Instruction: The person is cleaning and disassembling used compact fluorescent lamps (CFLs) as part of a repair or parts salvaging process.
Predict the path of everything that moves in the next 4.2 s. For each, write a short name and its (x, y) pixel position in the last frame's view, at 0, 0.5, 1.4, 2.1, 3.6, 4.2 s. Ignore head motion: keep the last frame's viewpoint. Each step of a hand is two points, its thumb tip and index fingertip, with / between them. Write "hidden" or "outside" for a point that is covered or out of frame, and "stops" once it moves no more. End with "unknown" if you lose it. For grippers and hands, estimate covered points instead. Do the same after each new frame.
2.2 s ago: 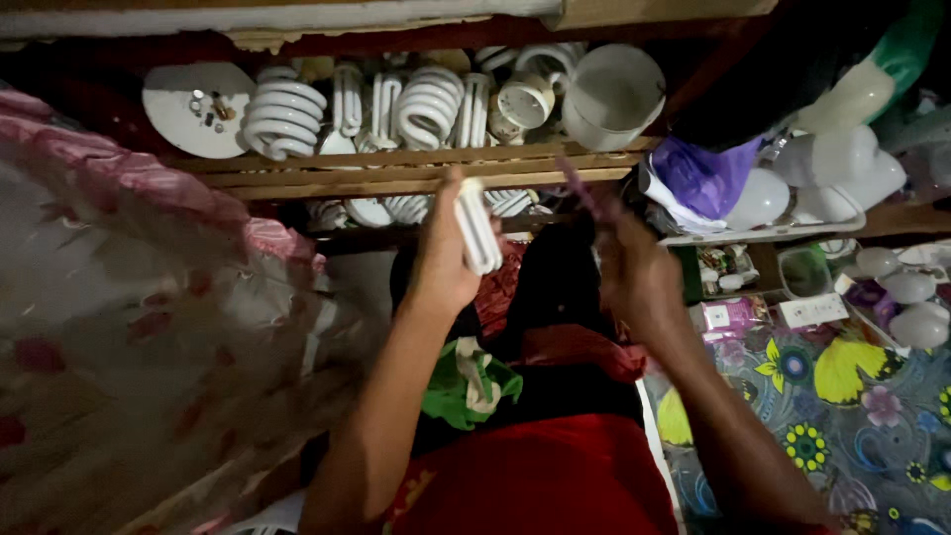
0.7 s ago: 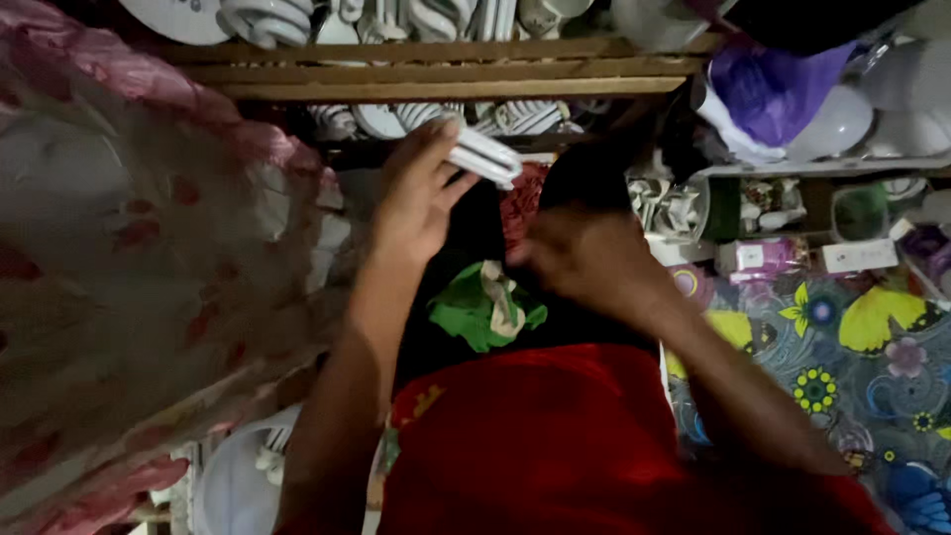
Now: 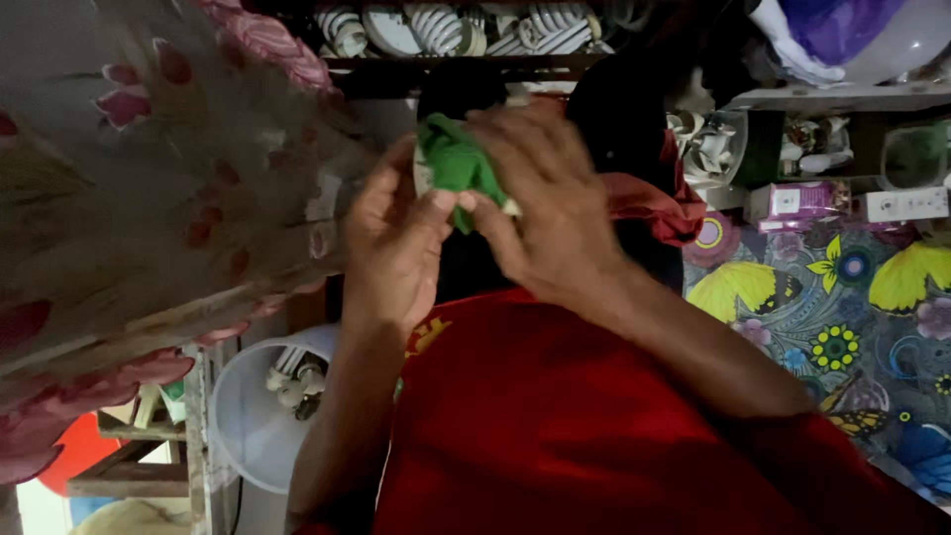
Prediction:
white U-tube fluorescent lamp: (425, 171) (458, 180) (471, 146) (460, 127) (438, 106) (425, 110)
green cloth: (461, 166) (514, 182) (514, 122) (531, 113) (503, 143) (485, 156)
left hand: (441, 191)/(426, 136) (455, 213)/(430, 151) (482, 178)/(448, 103) (494, 153)/(464, 91) (438, 105)/(408, 62) (397, 34)/(369, 37)
right hand: (459, 197)/(472, 125) (524, 208)/(513, 150) (533, 153)/(523, 90) (484, 126)/(459, 100) (493, 145)/(479, 115) (463, 135)/(458, 104)

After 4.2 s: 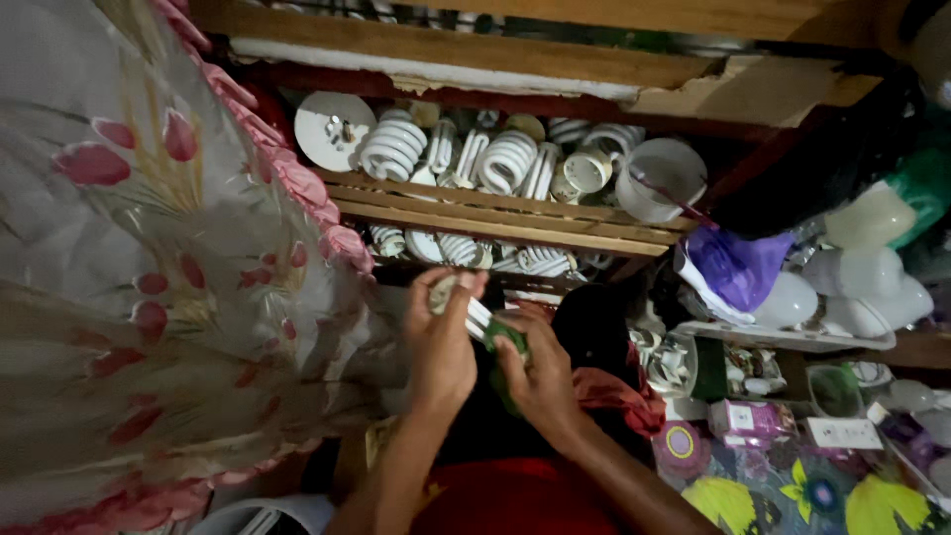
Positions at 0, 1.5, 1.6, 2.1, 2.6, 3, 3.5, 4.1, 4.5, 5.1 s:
white U-tube fluorescent lamp: (474, 314) (463, 265) (453, 266) (467, 277) (468, 277) (469, 296) (469, 292) (483, 313) (479, 306) (486, 324)
green cloth: (507, 348) (498, 272) (483, 276) (492, 306) (492, 302) (510, 322) (505, 322) (509, 314) (511, 339) (513, 344)
left hand: (467, 270)/(446, 267) (475, 242)/(474, 241) (459, 247)/(456, 249) (459, 253)/(459, 254) (462, 261)/(469, 256) (495, 272)/(495, 266) (483, 267)/(485, 267) (468, 278)/(482, 266) (484, 282)/(499, 277) (484, 279)/(499, 272)
right hand: (495, 332)/(495, 312) (506, 271)/(501, 247) (491, 282)/(490, 266) (493, 309)/(495, 297) (494, 289)/(495, 277) (505, 296)/(507, 289) (501, 304)/(505, 296) (503, 303)/(511, 296) (505, 309)/(511, 304) (518, 316)/(514, 311)

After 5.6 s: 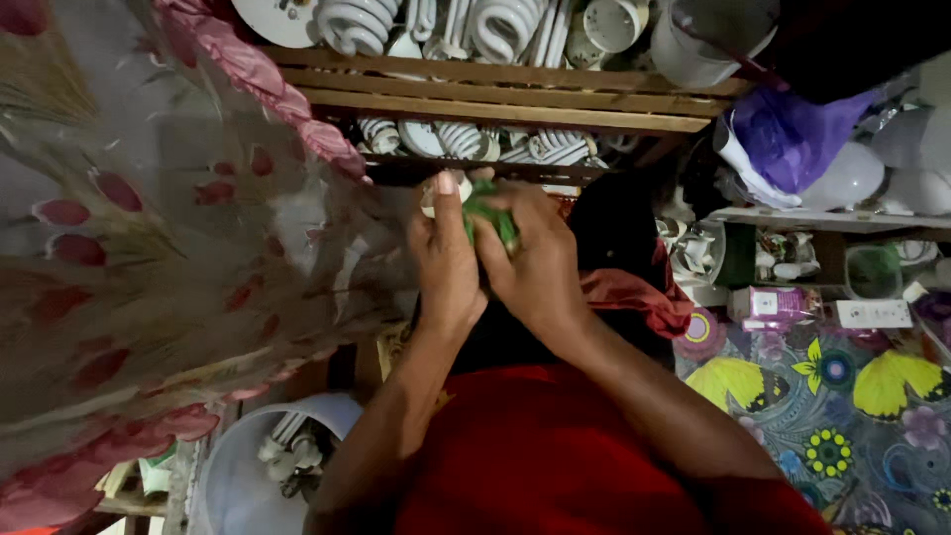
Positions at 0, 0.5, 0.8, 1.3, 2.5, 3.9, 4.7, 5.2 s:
white U-tube fluorescent lamp: (459, 196) (467, 208) (480, 224) (466, 224) (470, 237) (475, 229) (464, 230) (477, 241)
green cloth: (489, 220) (495, 235) (511, 265) (497, 255) (508, 275) (507, 265) (524, 287) (508, 254)
left hand: (449, 185)/(465, 188) (453, 190)/(472, 186) (455, 189)/(472, 188) (440, 186)/(481, 186) (448, 186)/(464, 193) (457, 192)/(476, 187) (429, 181)/(457, 174) (460, 202)/(481, 193)
right hand: (472, 221)/(482, 206) (482, 229)/(490, 212) (501, 255)/(510, 243) (490, 255)/(498, 234) (496, 261)/(508, 248) (502, 251)/(511, 232) (525, 263)/(529, 255) (495, 231)/(506, 219)

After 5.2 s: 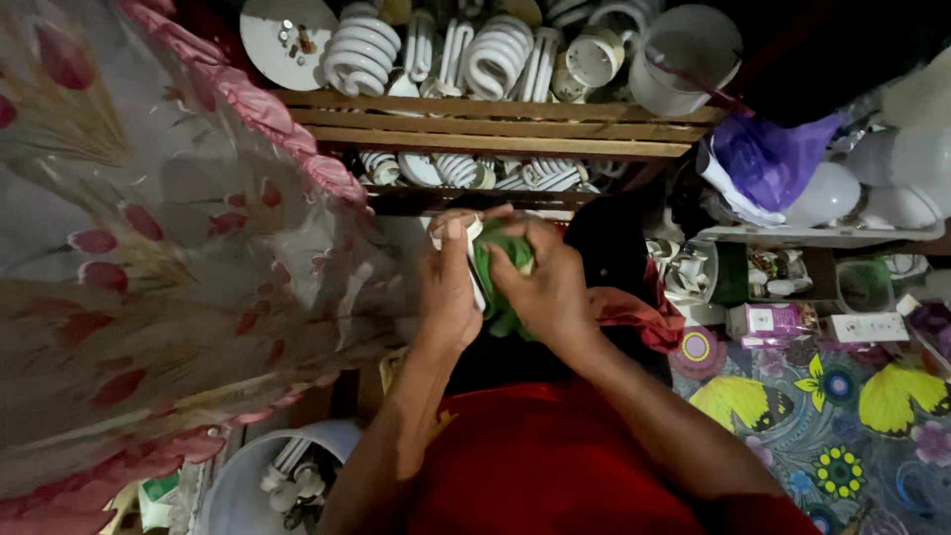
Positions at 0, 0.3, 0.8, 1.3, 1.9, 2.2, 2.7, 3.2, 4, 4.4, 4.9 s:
white U-tube fluorescent lamp: (473, 260) (482, 267) (481, 257) (483, 245) (475, 240) (462, 237) (475, 231) (475, 233) (464, 253) (467, 260) (472, 261)
green cloth: (502, 270) (515, 294) (510, 278) (510, 279) (507, 283) (492, 274) (506, 260) (505, 271) (508, 294) (495, 279) (498, 280)
left hand: (456, 223)/(475, 215) (471, 221)/(492, 225) (481, 208)/(491, 216) (467, 221)/(486, 223) (438, 206)/(466, 212) (431, 203)/(463, 209) (473, 207)/(476, 218) (462, 207)/(460, 220) (425, 209)/(458, 201) (446, 216)/(473, 209) (454, 221)/(477, 216)
right hand: (489, 250)/(499, 238) (497, 261)/(508, 254) (502, 243)/(509, 240) (503, 257)/(511, 248) (500, 273)/(502, 262) (483, 272)/(481, 253) (502, 230)/(504, 220) (502, 245)/(506, 237) (503, 263)/(507, 253) (487, 248)/(499, 238) (483, 243)/(493, 238)

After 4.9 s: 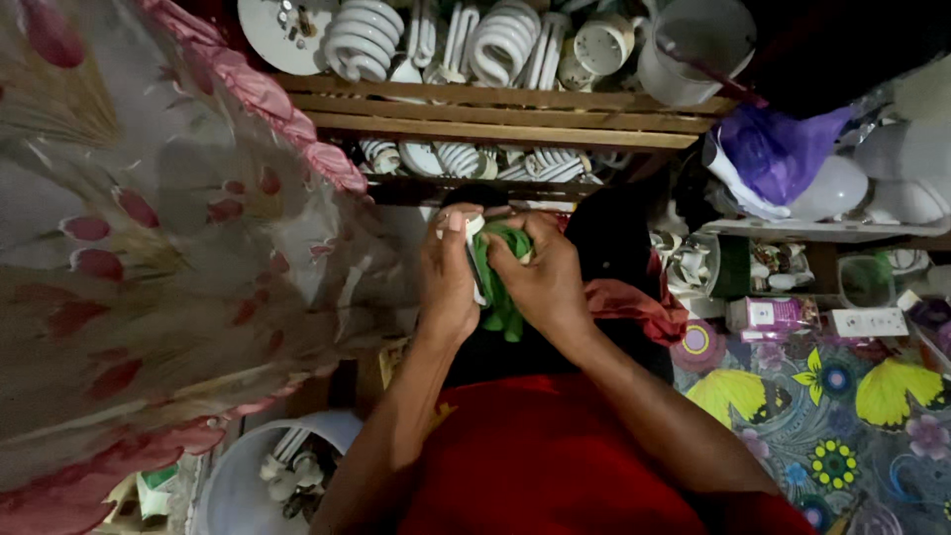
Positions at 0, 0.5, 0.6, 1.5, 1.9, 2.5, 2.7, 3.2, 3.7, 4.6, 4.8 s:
white U-tube fluorescent lamp: (474, 256) (474, 245) (477, 243) (427, 231) (416, 232) (464, 270) (425, 248) (446, 252) (536, 265) (556, 265) (571, 264)
green cloth: (501, 275) (504, 293) (503, 271) (494, 322) (500, 321) (498, 334) (492, 321) (487, 346) stops
red cloth: (636, 306) (636, 306) (636, 306) (636, 306) (636, 306) (636, 306) (636, 306) (636, 306) (595, 297) (716, 378) (762, 389)
left hand: (456, 214)/(480, 209) (462, 210)/(477, 211) (469, 217)/(489, 213) (377, 189)/(421, 186) (363, 195)/(411, 200) (436, 227)/(463, 238) (389, 203)/(427, 210) (414, 211)/(446, 223) (518, 224)/(539, 235) (535, 214)/(564, 233) (545, 208)/(581, 230)
right hand: (486, 237)/(496, 232) (494, 267)/(502, 256) (497, 241)/(503, 231) (496, 290)/(494, 288) (504, 313)/(502, 295) (501, 338)/(501, 312) (501, 319)/(499, 296) (537, 353)/(534, 334) (612, 293)/(620, 280) (635, 329)/(637, 309) (625, 340)/(633, 312)

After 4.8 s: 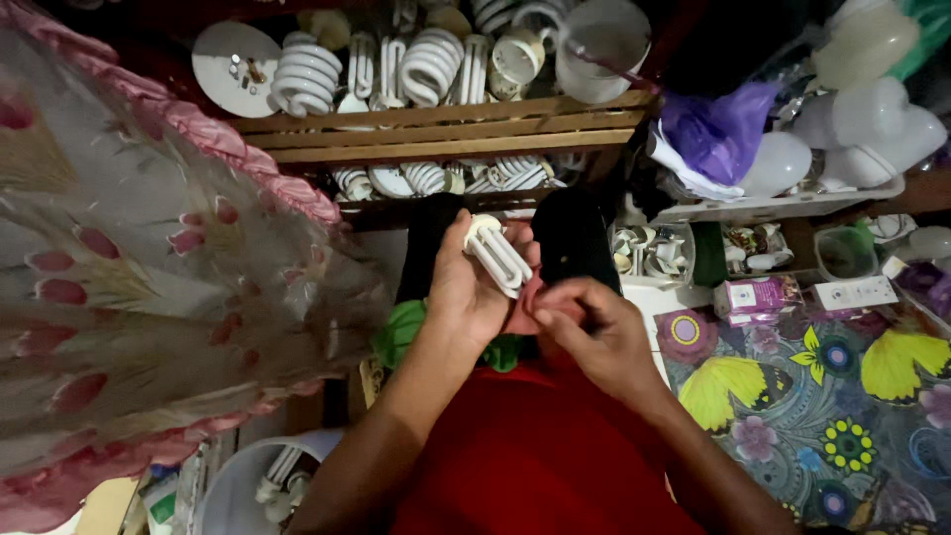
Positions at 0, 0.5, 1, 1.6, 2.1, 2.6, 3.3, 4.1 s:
white U-tube fluorescent lamp: (498, 256) (497, 256) (506, 283) (497, 260) stops
red cloth: (539, 314) (555, 318) (570, 312) (536, 312) (518, 318) (515, 317) (518, 300) (509, 321)
left hand: (466, 207)/(503, 223) (464, 209)/(492, 228) (485, 221)/(515, 240) (466, 215)/(494, 233) (465, 212)/(493, 233) (464, 211)/(485, 231) stops
right hand: (543, 318)/(547, 291) (579, 309)/(580, 297) (587, 293)/(584, 265) (539, 303)/(548, 277) (534, 288)/(536, 282) (536, 297)/(526, 291) (551, 286)/(541, 272) (531, 310)/(516, 292)

